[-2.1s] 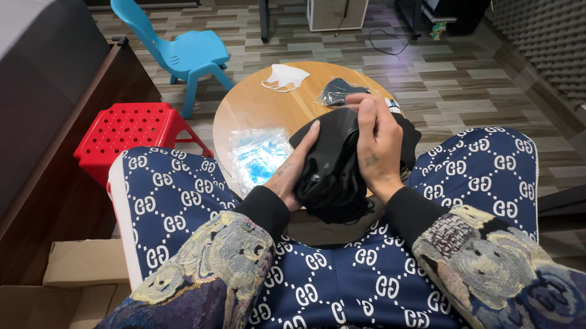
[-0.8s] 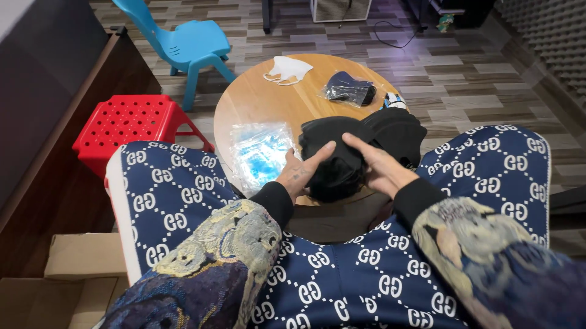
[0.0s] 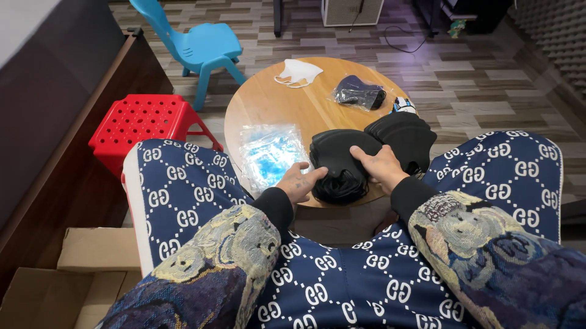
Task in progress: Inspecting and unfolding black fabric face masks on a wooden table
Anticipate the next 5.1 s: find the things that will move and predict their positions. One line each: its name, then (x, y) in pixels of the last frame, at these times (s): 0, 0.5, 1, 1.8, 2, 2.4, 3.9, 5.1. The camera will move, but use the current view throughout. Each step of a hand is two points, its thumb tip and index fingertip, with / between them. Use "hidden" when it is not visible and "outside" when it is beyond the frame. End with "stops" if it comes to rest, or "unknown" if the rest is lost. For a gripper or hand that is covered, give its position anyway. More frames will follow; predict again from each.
black fabric face mask: hidden hidden hidden (334, 163) (310, 169) (297, 173) (302, 176) hidden
black fabric face mask: hidden hidden hidden hidden hidden (341, 150) (378, 135) (325, 178)
left hand: (328, 168)/(306, 167) (321, 172)/(299, 172) (315, 176)/(302, 176) (331, 149)/(319, 156) (309, 156)/(298, 166) (292, 163)/(283, 173) (298, 167)/(285, 176) (312, 151)/(309, 169)
right hand: (350, 148)/(380, 152) (364, 152)/(387, 151) (370, 156)/(385, 148) (359, 156)/(359, 152) (348, 156)/(347, 157) (359, 150)/(373, 136) (406, 127)/(405, 123) (336, 159)/(338, 161)

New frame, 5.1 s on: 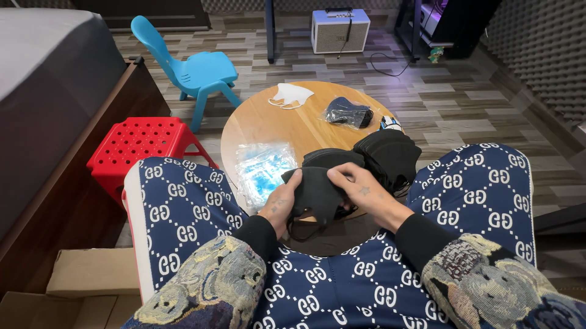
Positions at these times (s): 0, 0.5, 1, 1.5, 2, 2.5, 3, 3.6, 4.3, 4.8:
black fabric face mask: (319, 192) (323, 191) (313, 191) (298, 192) (302, 195) (300, 192) hidden hidden hidden hidden
black fabric face mask: hidden hidden hidden (330, 166) (335, 167) (355, 159) (313, 190) (318, 193) stops
left hand: (305, 166)/(303, 184) (295, 161)/(305, 161) (310, 176)/(305, 187) (289, 180)/(281, 189) (294, 183)/(284, 192) (293, 179)/(285, 188) (316, 177)/(308, 184) (306, 158)/(307, 179) (295, 161)/(302, 157) (303, 156)/(318, 165)
right hand: (329, 173)/(331, 175) (333, 178)/(327, 189) (325, 173)/(325, 180) (346, 172)/(356, 161) (351, 170)/(362, 153) (382, 150)/(380, 145) (337, 180)/(341, 178) (341, 183)/(339, 183) (344, 180)/(336, 190) (340, 178)/(333, 187)

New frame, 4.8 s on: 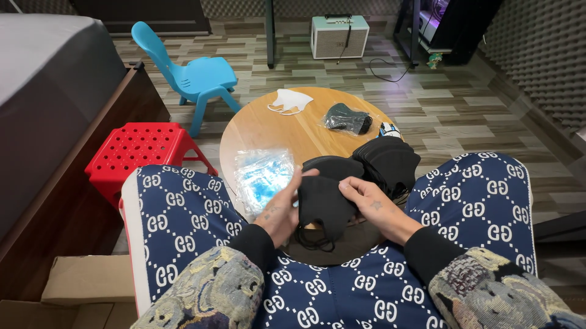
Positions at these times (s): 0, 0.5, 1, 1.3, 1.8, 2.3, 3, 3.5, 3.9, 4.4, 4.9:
black fabric face mask: (323, 201) (304, 199) (306, 201) (306, 202) (302, 196) hidden hidden hidden hidden hidden hidden
black fabric face mask: hidden (330, 172) (332, 172) (338, 172) (365, 181) (316, 201) (319, 202) (321, 199) (316, 198) (306, 197) (308, 199)
left hand: (304, 164)/(318, 172) (300, 184)/(288, 197) (306, 185)/(296, 197) (306, 185)/(297, 196) (302, 179)/(293, 192) (325, 187)/(315, 193) (313, 174)/(313, 190) (294, 169)/(309, 167) (318, 185)/(313, 194) (303, 188)/(297, 199) (305, 189)/(299, 199)
right hand: (340, 185)/(333, 194) (348, 179)/(352, 167) (350, 180)/(358, 160) (356, 171)/(364, 160) (383, 169)/(381, 163) (338, 190)/(342, 188) (332, 185)/(329, 187) (337, 188)/(330, 194) (331, 182)/(328, 185) (345, 182)/(353, 162) (352, 182)/(361, 161)

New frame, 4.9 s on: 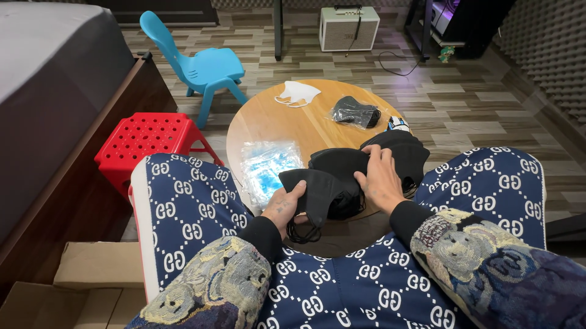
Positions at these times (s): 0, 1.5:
black fabric face mask: (340, 164) (321, 187)
left hand: (309, 180)/(303, 190) (323, 182)/(319, 186)
right hand: (357, 175)/(367, 154) (337, 177)/(340, 176)

